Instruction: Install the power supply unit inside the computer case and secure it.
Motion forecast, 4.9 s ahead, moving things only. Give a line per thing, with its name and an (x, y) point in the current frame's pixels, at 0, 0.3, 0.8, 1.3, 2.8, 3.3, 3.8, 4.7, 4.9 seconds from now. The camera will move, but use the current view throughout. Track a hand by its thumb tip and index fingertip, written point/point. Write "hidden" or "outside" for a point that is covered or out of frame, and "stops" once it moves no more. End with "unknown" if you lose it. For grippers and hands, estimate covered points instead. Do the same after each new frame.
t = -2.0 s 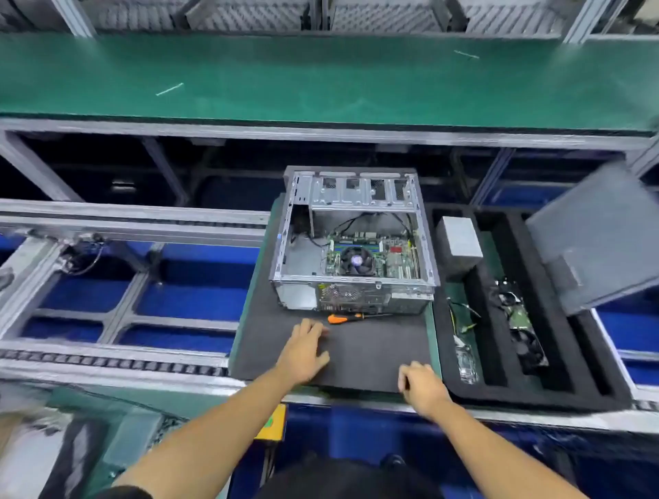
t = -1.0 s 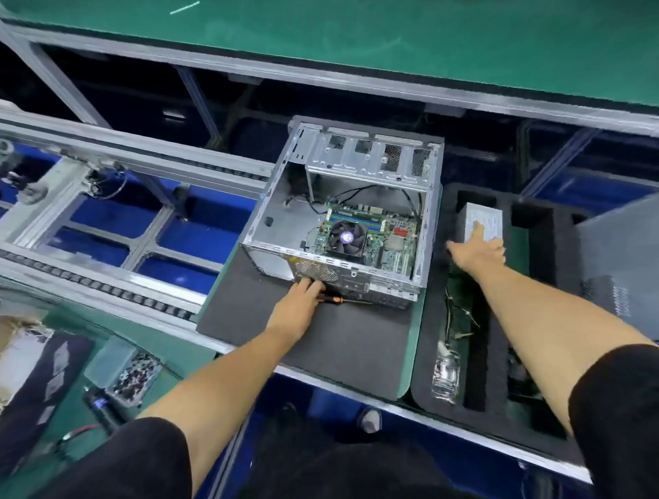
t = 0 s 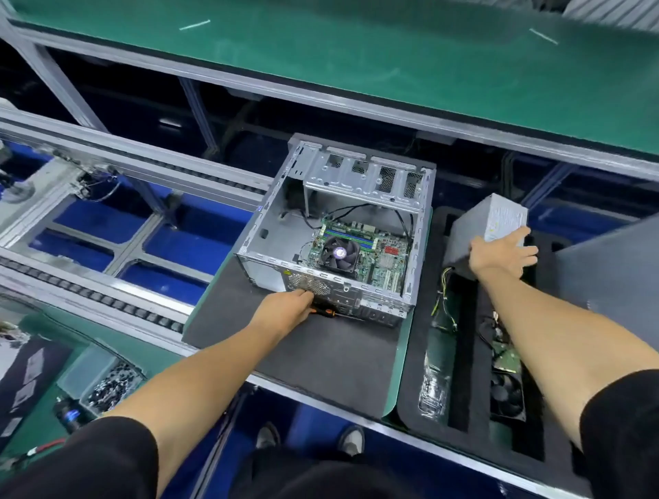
silver power supply unit: (486, 229) (509, 203) (410, 163) (312, 204) (285, 211) (287, 219) (283, 230) stops
left hand: (310, 305)/(303, 302) (325, 306)/(313, 304) (320, 237)/(320, 217) (315, 241)/(299, 169) (305, 237)/(266, 212) (300, 232)/(266, 216) (280, 222)/(273, 210) (272, 220)/(266, 205) (274, 216)/(264, 204)
right hand: (475, 242)/(524, 233) (503, 215)/(561, 201) (442, 184)/(446, 129) (339, 211)/(302, 167) (301, 212)/(292, 221) (302, 223)/(303, 230) (298, 225)/(315, 211) (300, 216)/(302, 215) (301, 214)/(302, 213)

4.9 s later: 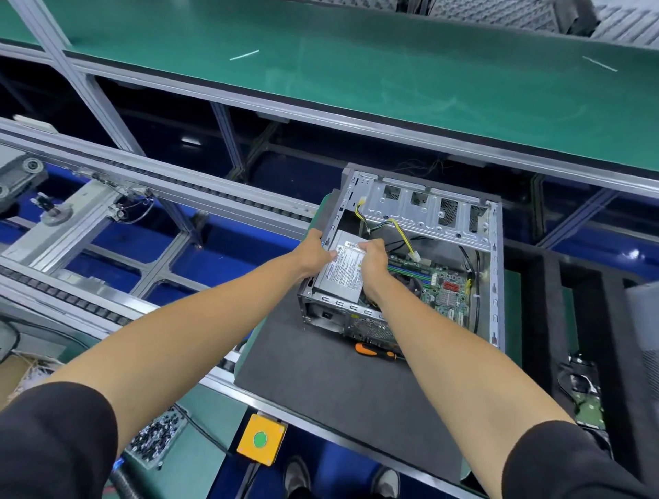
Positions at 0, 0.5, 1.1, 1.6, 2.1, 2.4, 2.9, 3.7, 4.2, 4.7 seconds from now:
silver power supply unit: (342, 270) (345, 266) (345, 260) (347, 261) (341, 271) (338, 257) (339, 260) (338, 275) stops
left hand: (335, 252)/(322, 237) (337, 248)/(319, 234) (336, 242)/(324, 234) (338, 240)/(325, 235) (341, 258)/(322, 241) (351, 271)/(324, 235) (324, 248)/(325, 237) (321, 249)/(324, 240) (322, 249)/(325, 240) (342, 275)/(343, 259)
right hand: (362, 249)/(363, 248) (367, 245)/(365, 245) (365, 234)/(359, 235) (357, 234)/(380, 238) (348, 222)/(355, 219) (354, 222)/(360, 215) (355, 240)/(353, 230) (349, 249)/(342, 261) (349, 247)/(347, 256) (377, 283)/(374, 279)

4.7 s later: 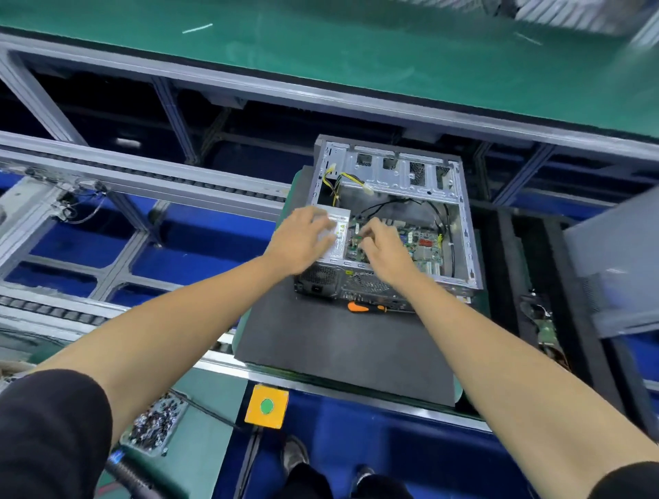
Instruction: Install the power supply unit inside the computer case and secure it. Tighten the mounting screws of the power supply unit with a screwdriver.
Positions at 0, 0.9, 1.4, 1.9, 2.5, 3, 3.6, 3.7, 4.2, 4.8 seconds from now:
orange-handled screwdriver: (369, 308) (358, 323) (447, 203) (459, 233) (454, 239) (455, 239) (451, 213) (442, 201) (401, 185) (384, 174)
black case fan: hidden (563, 372) (563, 372) (563, 372) (563, 372) (564, 385) (540, 242) (512, 228) (423, 209) (410, 216)
left hand: (332, 235)/(330, 222) (333, 242)/(327, 221) (349, 243)/(343, 238) (435, 247)/(432, 245) (441, 248)/(437, 249) (442, 249)/(439, 251) (434, 228)/(430, 238) (428, 219)/(422, 231) (404, 224)/(389, 205) (387, 197)/(365, 202)
right hand: (365, 239)/(362, 236) (373, 321)/(363, 312) (442, 206)/(452, 204) (472, 219)/(471, 221) (550, 354)/(564, 343) (554, 364)/(546, 351) (547, 219)/(541, 224) (517, 207)/(511, 207) (437, 211)/(440, 211) (412, 202)/(412, 208)

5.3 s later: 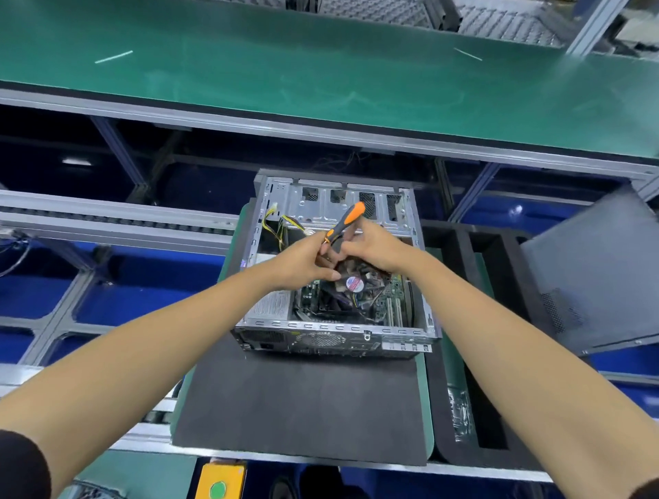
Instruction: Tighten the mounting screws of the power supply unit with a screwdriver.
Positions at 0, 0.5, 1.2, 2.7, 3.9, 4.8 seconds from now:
orange-handled screwdriver: (344, 223) (342, 232) (356, 257) (355, 282) (366, 251) (365, 249)
black case fan: (354, 283) (348, 282) (332, 310) (319, 328) stops
left hand: (335, 278)/(324, 257) (330, 283)/(322, 262) (328, 302)/(323, 274) (336, 303)/(330, 295) (344, 317)/(353, 312) (366, 319)/(363, 311)
right hand: (341, 250)/(346, 241) (356, 276)/(350, 274) (363, 289)/(355, 288) (355, 264)/(350, 272) (365, 253)/(368, 248) (364, 251)/(369, 246)

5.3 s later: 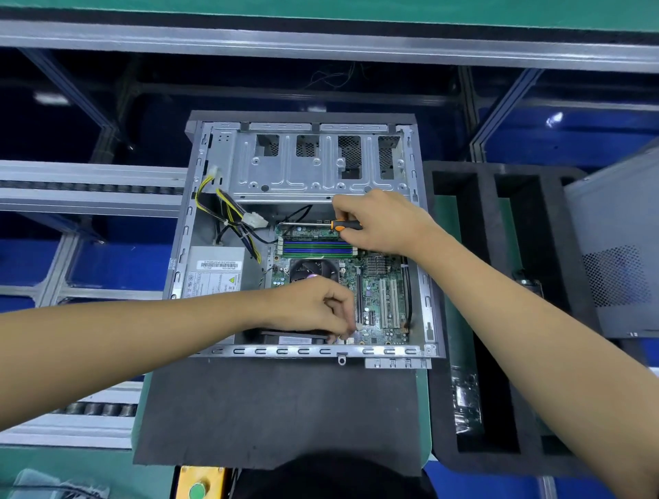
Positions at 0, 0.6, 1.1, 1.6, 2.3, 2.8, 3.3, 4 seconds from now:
black case fan: (295, 339) (295, 339) (295, 339) (295, 339) (295, 339) (295, 339) (295, 339) (306, 315)
left hand: (346, 331)/(343, 325) (361, 336)/(343, 324) (352, 317)/(349, 316) (352, 321)/(354, 302) (349, 317)/(353, 306) (348, 313)/(350, 307) (347, 313)/(350, 303) (321, 340)/(339, 300)

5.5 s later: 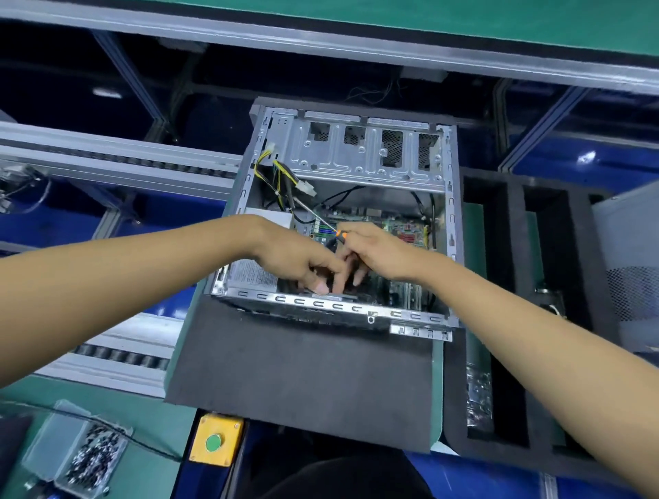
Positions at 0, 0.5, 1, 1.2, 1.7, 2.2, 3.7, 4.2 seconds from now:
orange-handled screwdriver: (342, 236) (353, 264) (360, 262) (360, 264) (356, 264) (346, 284) (335, 285) (341, 275)
black case fan: (327, 292) (317, 309) (319, 304) (319, 305) (319, 306) (314, 315) (315, 308) (319, 310)
left hand: (326, 293)/(332, 296) (321, 288)/(306, 289) (322, 279)/(306, 287) (320, 279)/(303, 285) (322, 283)/(302, 289) (316, 286)/(300, 292) (314, 273)/(310, 280) (133, 382)/(125, 372)
right hand: (343, 244)/(341, 253) (337, 280)/(350, 291) (338, 288)/(360, 285) (335, 286)/(355, 283) (342, 283)/(357, 286) (327, 310)/(353, 301) (328, 310)/(341, 307) (331, 301)/(347, 300)

